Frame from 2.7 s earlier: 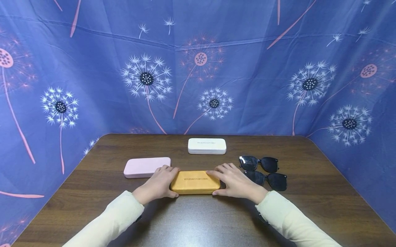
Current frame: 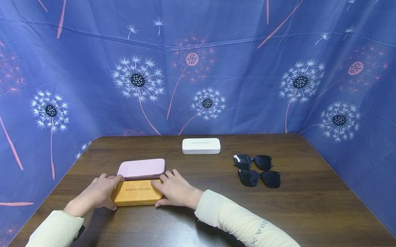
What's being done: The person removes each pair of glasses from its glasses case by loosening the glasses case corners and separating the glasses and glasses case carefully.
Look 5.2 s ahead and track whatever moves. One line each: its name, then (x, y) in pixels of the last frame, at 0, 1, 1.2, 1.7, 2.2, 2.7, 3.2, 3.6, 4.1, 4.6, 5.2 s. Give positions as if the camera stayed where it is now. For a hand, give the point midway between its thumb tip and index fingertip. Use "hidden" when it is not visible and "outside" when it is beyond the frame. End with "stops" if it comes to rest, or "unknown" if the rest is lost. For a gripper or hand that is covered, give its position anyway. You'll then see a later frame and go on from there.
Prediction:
left hand: (120, 199) (146, 180) (153, 176) (169, 166) (182, 160) (185, 156) (189, 147) stops
right hand: (156, 197) (183, 175) (191, 171) (209, 159) (218, 151) (220, 148) stops

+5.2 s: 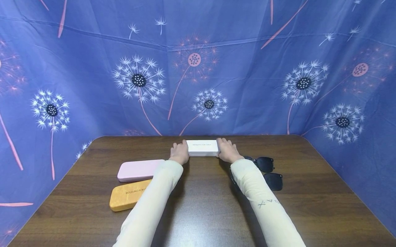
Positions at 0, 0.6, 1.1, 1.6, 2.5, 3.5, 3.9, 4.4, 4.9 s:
white glasses case: (203, 148) (203, 148) (205, 150) (206, 154) (208, 168) (207, 173) stops
left hand: (190, 150) (189, 149) (190, 151) (191, 156) (192, 170) (191, 175) stops
right hand: (221, 149) (221, 150) (223, 151) (224, 155) (226, 169) (226, 174) stops

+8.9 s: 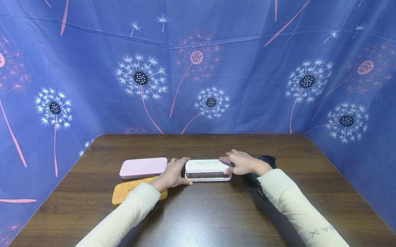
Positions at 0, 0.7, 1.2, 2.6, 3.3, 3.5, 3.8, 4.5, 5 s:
right hand: (225, 167) (225, 165) (225, 163) (225, 156) (227, 149) (225, 150) (223, 153) (217, 166) (213, 171)

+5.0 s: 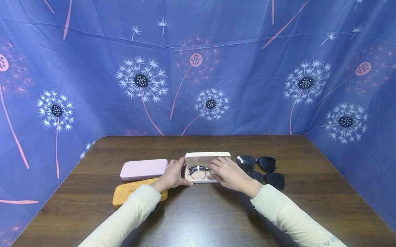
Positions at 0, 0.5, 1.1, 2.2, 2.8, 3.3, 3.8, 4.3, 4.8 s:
clear-lens eyeglasses: (207, 172) (207, 172) (207, 172) (207, 172) (207, 172) (208, 172) (209, 171) (213, 171) (215, 182)
right hand: (213, 172) (212, 173) (211, 173) (211, 172) (212, 173) (212, 172) (214, 171) (220, 170) (223, 182)

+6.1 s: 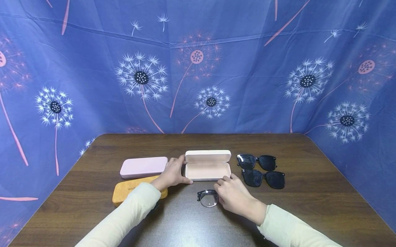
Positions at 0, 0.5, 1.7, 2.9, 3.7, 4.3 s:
right hand: (224, 196) (224, 187) (227, 149) (225, 151) (225, 152) (223, 155)

